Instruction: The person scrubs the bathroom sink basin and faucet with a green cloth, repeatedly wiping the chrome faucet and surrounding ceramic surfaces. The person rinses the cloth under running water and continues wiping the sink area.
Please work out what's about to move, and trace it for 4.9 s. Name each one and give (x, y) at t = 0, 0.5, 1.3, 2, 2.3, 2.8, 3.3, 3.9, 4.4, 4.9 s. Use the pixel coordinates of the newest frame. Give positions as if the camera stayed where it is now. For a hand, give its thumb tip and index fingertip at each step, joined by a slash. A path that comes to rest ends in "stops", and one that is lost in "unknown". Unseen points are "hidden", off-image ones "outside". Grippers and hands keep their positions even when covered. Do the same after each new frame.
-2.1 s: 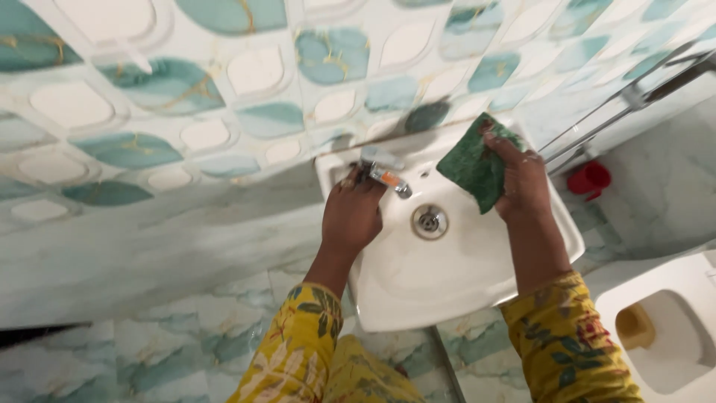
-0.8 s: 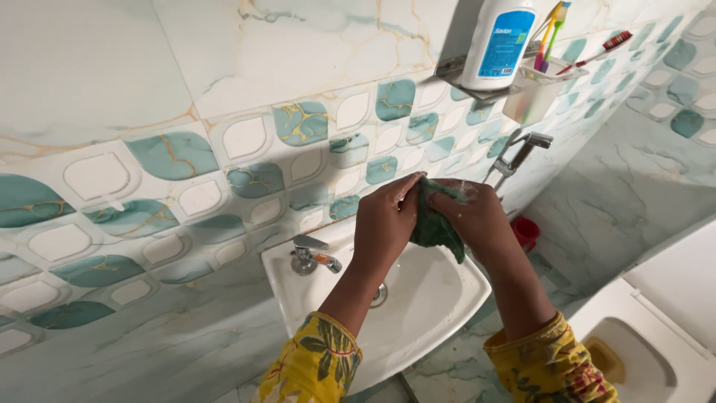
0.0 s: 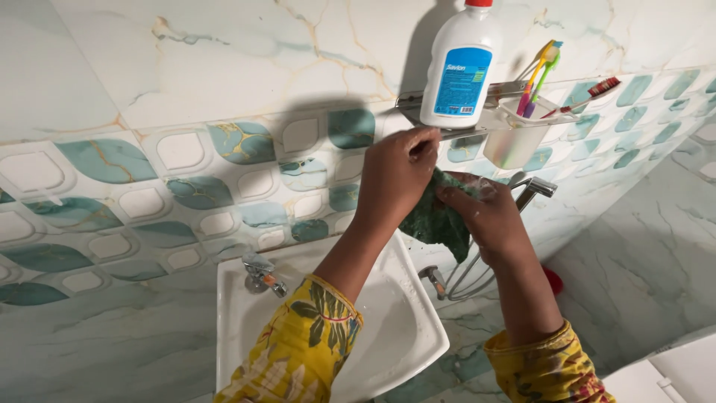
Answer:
green scrubbing cloth: (439, 215) (429, 212) (366, 218) (367, 219) (324, 233) (337, 232) (329, 225) (272, 248) (278, 251) (330, 267)
left hand: (435, 145)/(435, 133) (413, 136)/(431, 121) (313, 260)/(319, 242) (298, 292)/(289, 258) (294, 289)/(291, 257) (290, 286)/(295, 255) (288, 284)/(295, 257) (292, 281)/(298, 266) (292, 280)/(298, 263) (291, 269)/(291, 268)
right hand: (444, 193)/(438, 183) (437, 195)/(431, 186) (363, 234)/(362, 219) (354, 230)/(348, 217) (322, 255)/(317, 232) (331, 252)/(329, 239) (331, 234)/(330, 224) (296, 264)/(275, 247) (303, 267)/(280, 248) (333, 252)/(336, 247)

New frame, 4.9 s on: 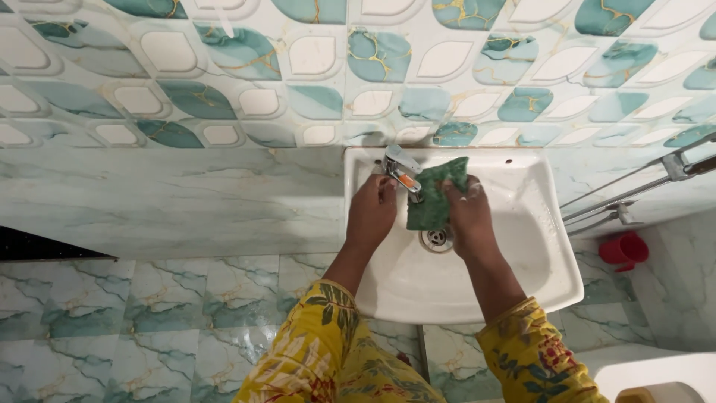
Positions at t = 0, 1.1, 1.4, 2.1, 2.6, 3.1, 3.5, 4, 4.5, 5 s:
green scrubbing cloth: (435, 195) (399, 177) (397, 184) (404, 179) (402, 187) (400, 180) (407, 198) (403, 188) (415, 194) (416, 197)
left hand: (394, 184)/(391, 182) (398, 205)/(406, 195) (393, 200)/(404, 197) (382, 189)/(389, 190) (384, 188)/(391, 190) (386, 189)/(389, 189) (393, 173)/(401, 191) (373, 170)/(384, 182) (393, 174)/(393, 188) (393, 176)/(395, 183)
right hand: (448, 180)/(447, 175) (399, 198)/(395, 183) (416, 231)/(397, 194) (403, 195)/(407, 194) (397, 178)/(415, 183) (401, 189)/(396, 182) (404, 184)/(399, 184) (405, 183)/(409, 169) (412, 175)/(405, 163) (419, 164)/(405, 165)

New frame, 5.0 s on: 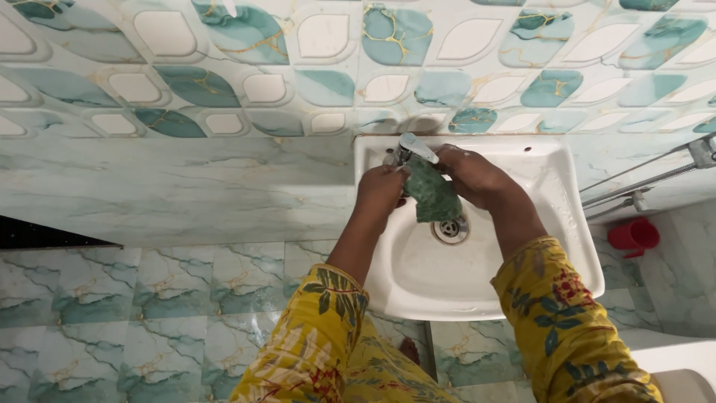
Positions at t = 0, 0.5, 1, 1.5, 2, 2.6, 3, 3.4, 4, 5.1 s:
green scrubbing cloth: (431, 190) (430, 195) (427, 188) (421, 188) (419, 188) (412, 166) (411, 161) (410, 170) (415, 157) (413, 161)
left hand: (407, 168)/(409, 176) (409, 167)/(411, 179) (404, 167)/(404, 181) (396, 167)/(393, 172) (397, 162)/(385, 159) (401, 147)/(401, 134) (418, 158)/(407, 132) (407, 153)/(401, 140) (401, 139)/(406, 136) (413, 158)/(404, 140)
right hand: (436, 156)/(420, 156) (422, 162)/(421, 164) (439, 147)/(434, 160) (430, 167)/(427, 163) (431, 168)/(429, 170) (417, 177)/(419, 171) (422, 175)/(424, 171) (417, 174)/(418, 170) (421, 185)/(429, 163) (411, 163)/(427, 173)

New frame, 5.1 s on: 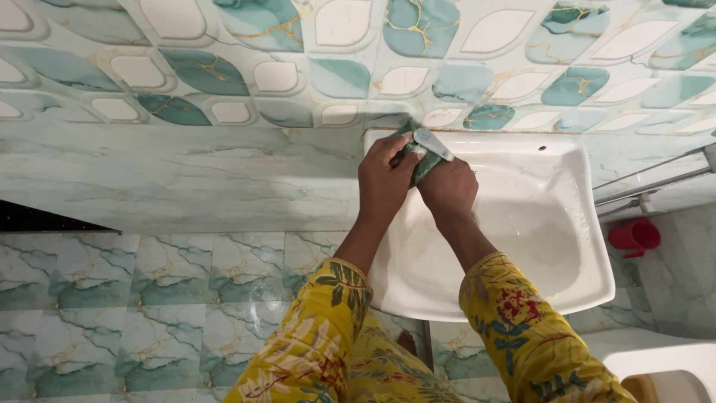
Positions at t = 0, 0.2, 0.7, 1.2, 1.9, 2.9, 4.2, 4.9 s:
green scrubbing cloth: (418, 157) (418, 156) (413, 145) (406, 148) (410, 141) (408, 143) (397, 181) (401, 182)
left hand: (419, 154)/(410, 135) (414, 155)/(412, 140) (408, 129)/(408, 118) (416, 148)/(413, 131) (406, 150)/(409, 132) (406, 154)/(402, 134) (398, 213)/(395, 198) (389, 199)/(392, 174)
right hand: (415, 159)/(431, 170) (416, 159)/(432, 168) (418, 168)/(432, 163) (420, 162)/(434, 167) (421, 162)/(434, 168) (419, 161)/(432, 166) (428, 176)/(436, 167) (428, 177)/(436, 167)

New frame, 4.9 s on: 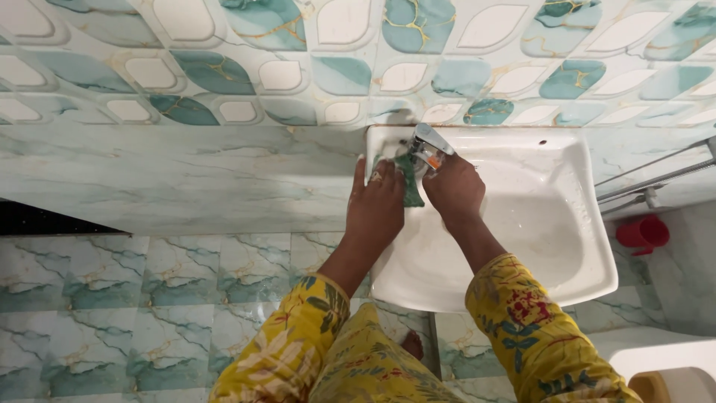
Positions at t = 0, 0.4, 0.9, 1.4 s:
green scrubbing cloth: (405, 178) (407, 175) (408, 166) (406, 132)
left hand: (393, 195)/(396, 171) (393, 187)/(396, 173) (392, 163)/(398, 157) (396, 137)/(402, 121)

